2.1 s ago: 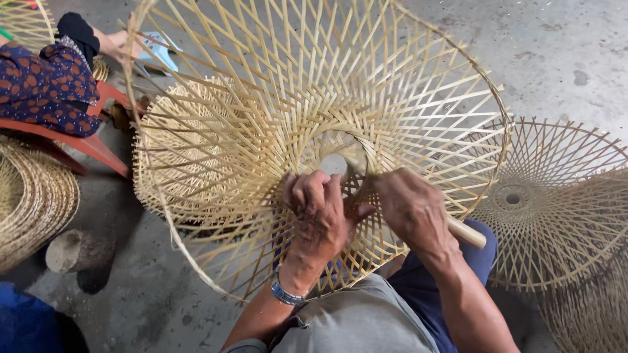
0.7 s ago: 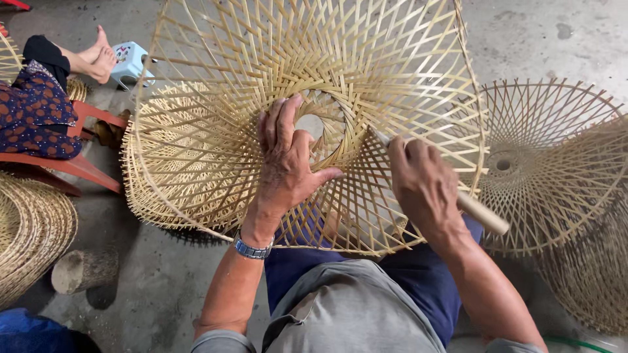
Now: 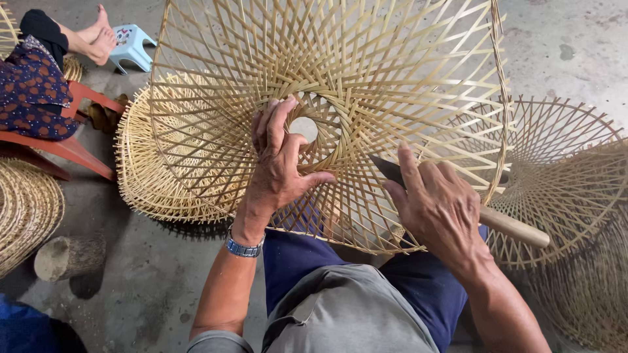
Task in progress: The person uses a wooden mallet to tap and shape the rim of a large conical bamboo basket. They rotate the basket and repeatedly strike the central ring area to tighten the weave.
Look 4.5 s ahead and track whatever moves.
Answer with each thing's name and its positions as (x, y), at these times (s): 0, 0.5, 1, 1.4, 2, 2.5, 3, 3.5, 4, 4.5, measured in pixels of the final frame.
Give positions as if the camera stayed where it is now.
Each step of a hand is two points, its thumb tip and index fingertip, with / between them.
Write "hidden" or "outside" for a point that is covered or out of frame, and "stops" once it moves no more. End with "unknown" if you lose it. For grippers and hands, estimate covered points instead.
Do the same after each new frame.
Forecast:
large woven bamboo basket frame: (318, 118) (309, 122) (303, 124) (302, 124) (301, 124) (300, 127) (302, 127) (305, 125) (306, 129) (301, 136)
knife with wooden handle: (466, 208) (451, 203) (388, 191) (385, 188) (389, 193) (386, 194) (431, 179) (434, 166) (439, 168) (486, 178)
left hand: (337, 180)/(304, 143) (329, 182)/(299, 147) (333, 184)/(300, 154) (332, 183)/(299, 156) (330, 186)/(298, 156) (328, 184)/(298, 156) (333, 186)/(303, 159) (332, 191)/(303, 161) (336, 193)/(302, 161) (332, 191)/(291, 165)
right hand: (386, 186)/(402, 144) (388, 177)/(390, 142) (364, 173)/(372, 173) (362, 177)/(366, 174) (362, 174)/(364, 172) (360, 173)/(359, 168) (371, 161)/(374, 158) (379, 164)/(377, 159) (377, 161)/(373, 157) (472, 158)/(480, 164)

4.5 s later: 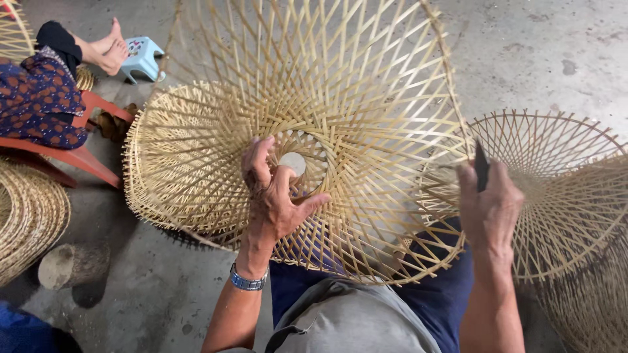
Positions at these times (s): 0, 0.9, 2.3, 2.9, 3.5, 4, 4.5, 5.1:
large woven bamboo basket frame: (302, 145) (310, 132) (305, 121) (302, 132) (296, 134) stops
knife with wooden handle: (483, 186) (419, 177) (456, 218) (418, 204) (408, 204) (413, 202) stops
left hand: (332, 198)/(292, 173) (345, 186)/(304, 165) (336, 184)/(307, 153) (332, 196)/(302, 161) (328, 197)/(299, 167) (326, 199)/(299, 170) stops
right hand: (469, 167)/(477, 173) (412, 164)/(417, 175) (424, 181)/(442, 155) (368, 178)/(385, 140) (359, 174)/(359, 144) (366, 179)/(375, 141) (359, 181)/(357, 148) (366, 178)/(366, 142)

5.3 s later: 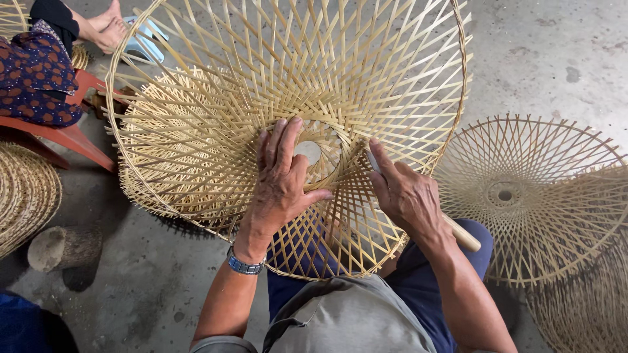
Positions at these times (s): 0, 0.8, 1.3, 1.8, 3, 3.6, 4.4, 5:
knife with wooden handle: (426, 203) (422, 206) (415, 205) (420, 188) (424, 197) (430, 195) (431, 195) (417, 194)
right hand: (371, 177)/(375, 138) (368, 180)/(377, 138) (359, 177)/(360, 143) (400, 146)/(407, 120) (370, 172)/(372, 135) (380, 164)/(382, 132) (373, 171)/(373, 135) (394, 166)/(399, 147)

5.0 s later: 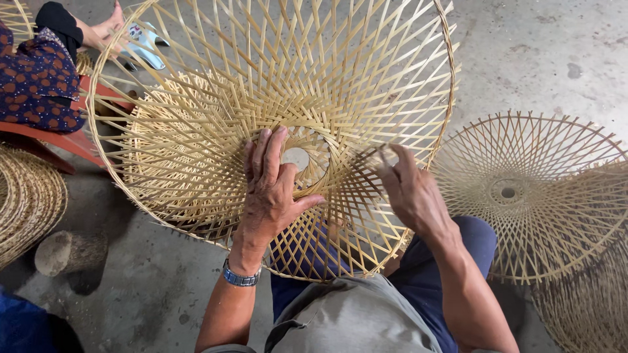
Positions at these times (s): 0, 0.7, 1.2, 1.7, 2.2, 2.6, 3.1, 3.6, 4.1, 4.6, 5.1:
knife with wooden handle: (412, 194) (414, 201) (407, 195) (435, 171) (424, 184) (445, 152) (461, 154) (462, 153) (468, 148) (466, 154) (464, 165)
right hand: (389, 167)/(394, 148) (385, 166)/(389, 166) (380, 168)/(385, 144) (402, 132)/(407, 136) (397, 148)/(402, 155) (418, 127)/(425, 132) (414, 120)/(427, 128) (413, 120)/(426, 130) (425, 119)/(424, 126) (417, 115)/(429, 128) (409, 129)/(423, 140)

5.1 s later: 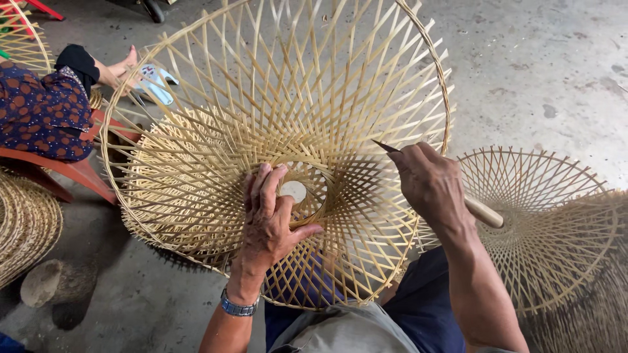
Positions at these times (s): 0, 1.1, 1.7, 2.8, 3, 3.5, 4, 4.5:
large woven bamboo basket frame: (292, 169) (321, 133) (310, 120) (308, 147) (307, 146) stops
knife with wooden handle: (444, 186) (448, 195) (389, 196) (358, 219) (350, 208) (351, 209) (355, 207) (370, 217)
left hand: (322, 228)/(291, 201) (333, 187)/(304, 155) (311, 172)/(293, 142) (314, 199)/(300, 163) (313, 198)/(299, 163) (311, 196)/(296, 164) stops
right hand: (393, 154)/(406, 164) (448, 153)/(449, 158) (382, 197)/(381, 194) (340, 201)/(339, 198) (334, 200)/(338, 200) (332, 194)/(338, 201) (335, 191)/(336, 192) (341, 195)/(337, 193)

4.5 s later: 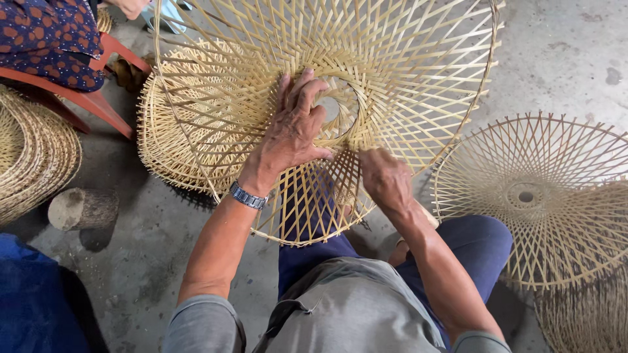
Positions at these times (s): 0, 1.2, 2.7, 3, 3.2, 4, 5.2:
large woven bamboo basket frame: (331, 100) (331, 102) (332, 99) (332, 102) (335, 103) (329, 102) (351, 128)
knife with wooden handle: (394, 184) (407, 185) (404, 178) (417, 168) (417, 165) (383, 196) (420, 202)
left hand: (331, 157)/(319, 119) (329, 156)/(319, 119) (331, 156)/(320, 121) (333, 159)/(321, 124) (331, 160)/(321, 123) (323, 159)/(314, 126) (351, 177)/(337, 128)
right hand: (366, 158)/(362, 155) (364, 152)/(373, 156) (355, 145)/(363, 148) (366, 140)/(363, 140) (364, 147)/(362, 142) (358, 173)/(358, 171) (378, 173)/(382, 173)

